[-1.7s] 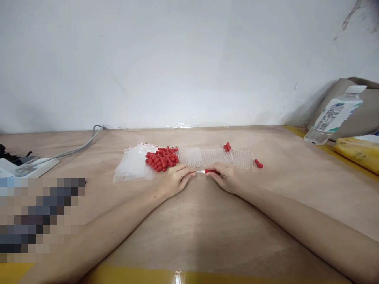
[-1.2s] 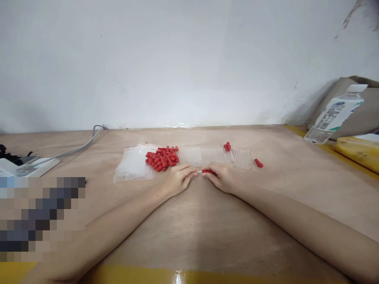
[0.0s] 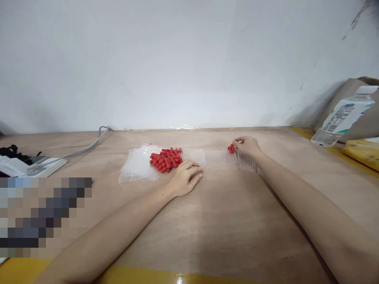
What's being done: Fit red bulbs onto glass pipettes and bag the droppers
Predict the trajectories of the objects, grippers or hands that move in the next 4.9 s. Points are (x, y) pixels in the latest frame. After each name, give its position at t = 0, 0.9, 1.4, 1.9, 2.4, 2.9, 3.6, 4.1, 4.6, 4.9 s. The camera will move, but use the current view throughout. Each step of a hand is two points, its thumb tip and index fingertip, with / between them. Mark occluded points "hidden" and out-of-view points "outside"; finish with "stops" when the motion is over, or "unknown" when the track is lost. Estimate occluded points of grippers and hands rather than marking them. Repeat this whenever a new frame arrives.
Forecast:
red rubber bulb: (239, 142) (239, 144) (239, 150) stops
red rubber bulb: (264, 166) (264, 167) (265, 167) (267, 165) (240, 145) (215, 168) (215, 172) (215, 175) (216, 178) (216, 178)
clear glass pipette: hidden hidden hidden hidden (212, 150) (196, 167) (201, 171) (202, 174) stops
left hand: (201, 175)/(205, 172) (202, 175)/(204, 175) (206, 167)/(205, 167) (229, 155)/(220, 155) (220, 154)/(214, 153) (191, 171)/(196, 169) (196, 175)/(203, 172) (195, 175)/(205, 174) (194, 176)/(205, 175) (197, 178)/(204, 177)
right hand: (234, 142)/(234, 142) (234, 143)/(234, 142) (261, 164)/(267, 162) (261, 163)/(261, 159) (236, 146)/(235, 139) (214, 171)/(210, 169) (213, 175)/(208, 174) (214, 176)/(209, 176) (214, 178)/(208, 178) (212, 180)/(208, 178)

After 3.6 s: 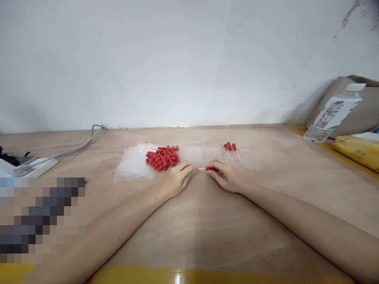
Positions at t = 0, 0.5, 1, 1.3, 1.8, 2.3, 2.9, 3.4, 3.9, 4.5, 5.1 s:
red rubber bulb: (211, 169) (211, 172) (213, 174) (212, 175) (213, 170) (210, 173) (208, 174) (226, 135) (233, 141) (237, 144) (237, 146)
clear glass pipette: (198, 169) (199, 173) (202, 174) (201, 175) (200, 172) (199, 174) (197, 174) (216, 154) (230, 155) (235, 157) hidden
right hand: (209, 172)/(204, 171) (210, 173)/(206, 173) (211, 175)/(205, 175) (209, 177)/(205, 176) (211, 172)/(207, 171) (208, 175)/(203, 174) (205, 176)/(200, 175) (222, 138)/(222, 136) (228, 142)/(230, 140) (234, 150)/(234, 147) (230, 152)/(235, 155)

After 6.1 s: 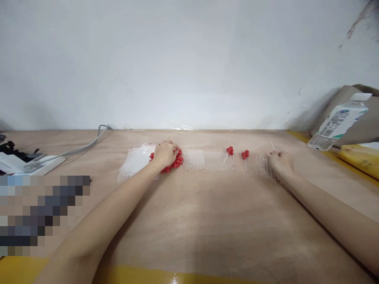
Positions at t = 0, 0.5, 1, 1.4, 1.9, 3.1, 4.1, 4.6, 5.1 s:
red rubber bulb: hidden (177, 149) (185, 147) (192, 169) (195, 173) (197, 180) (197, 181) (197, 184) (197, 181)
clear glass pipette: (275, 152) (245, 146) (251, 146) (219, 164) (208, 175) (208, 179) (210, 181) (210, 183) (208, 179)
left hand: (177, 150)/(179, 151) (178, 152)/(179, 153) (183, 151)/(188, 149) (196, 175)/(194, 167) (198, 177)/(190, 174) (202, 181)/(200, 182) (201, 183)/(201, 181) stops
right hand: (272, 152)/(269, 155) (244, 146)/(241, 148) (250, 145)/(247, 148) (222, 168)/(216, 166) (214, 178)/(208, 176) (213, 179)/(205, 180) (213, 181)/(209, 185) (215, 184)/(210, 184) (209, 181)/(211, 190)

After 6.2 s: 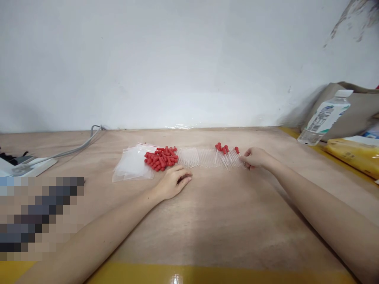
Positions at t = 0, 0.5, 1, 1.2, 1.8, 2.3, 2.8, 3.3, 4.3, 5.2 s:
red rubber bulb: hidden hidden hidden hidden (170, 160) (189, 175) (191, 175) (192, 177) (192, 180) (191, 180)
clear glass pipette: hidden (240, 161) (239, 156) (234, 148) (212, 160) (209, 163) (202, 174) (204, 178) stops
left hand: (190, 178)/(193, 177) (189, 178)/(193, 177) (190, 177)/(193, 175) (184, 167)/(181, 169) (172, 159)/(170, 158) (196, 180)/(195, 171) (196, 177)/(195, 179) (194, 178)/(196, 178) (197, 183)/(198, 183) (197, 182)/(197, 181)
right hand: (240, 160)/(245, 163) (241, 160)/(243, 165) (238, 156)/(244, 163) (233, 151)/(237, 155) (217, 165)/(210, 161) (216, 168)/(212, 169) (208, 177)/(206, 179) (209, 178)/(206, 182) (210, 179)/(216, 187) (209, 178)/(210, 183)

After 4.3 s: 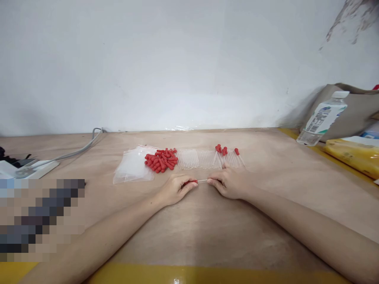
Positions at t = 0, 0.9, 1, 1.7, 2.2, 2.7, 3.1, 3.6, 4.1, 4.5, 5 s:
red rubber bulb: (192, 181) (191, 181) (191, 181) (190, 179) (191, 180) (191, 182) (202, 156) (234, 146) (233, 148) stops
clear glass pipette: (205, 181) (204, 180) (204, 180) (204, 178) (204, 180) (204, 182) (216, 164) (240, 156) (239, 157) (239, 158) hidden
left hand: (196, 184)/(198, 184) (196, 183)/(196, 182) (196, 184)/(196, 181) (195, 182)/(196, 179) (197, 184)/(197, 181) (197, 186)/(198, 183) (194, 181)/(192, 165) (195, 183)/(195, 171) (195, 183)/(195, 172) stops
right hand: (209, 180)/(216, 188) (208, 179)/(210, 184) (207, 179)/(212, 187) (209, 178)/(208, 180) (208, 179)/(208, 184) (204, 179)/(208, 190) (215, 165)/(217, 171) (239, 155)/(242, 158) (237, 155)/(241, 155) (238, 157)/(239, 159) (238, 157)/(240, 163)

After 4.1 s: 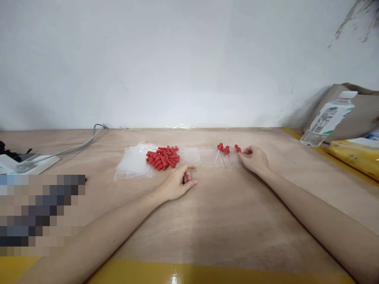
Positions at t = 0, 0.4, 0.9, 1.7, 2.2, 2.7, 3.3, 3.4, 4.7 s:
red rubber bulb: hidden hidden hidden hidden hidden (176, 160) (187, 172) (186, 175) (190, 175)
clear glass pipette: hidden hidden hidden (243, 155) (213, 157) (208, 175) (212, 163) (212, 163) (205, 175)
left hand: (196, 182)/(197, 170) (196, 182)/(198, 172) (196, 182)/(198, 173) (197, 181)/(198, 173) (183, 166)/(179, 167) (173, 163)/(174, 165) (194, 177)/(192, 173) (194, 177)/(190, 176) (198, 180)/(198, 172)
right hand: (240, 154)/(244, 155) (240, 156)/(241, 158) (240, 156)/(242, 162) (239, 150)/(242, 159) (223, 160)/(216, 157) (213, 172)/(212, 172) (219, 166)/(214, 166) (218, 167)/(215, 167) (211, 176)/(211, 178)

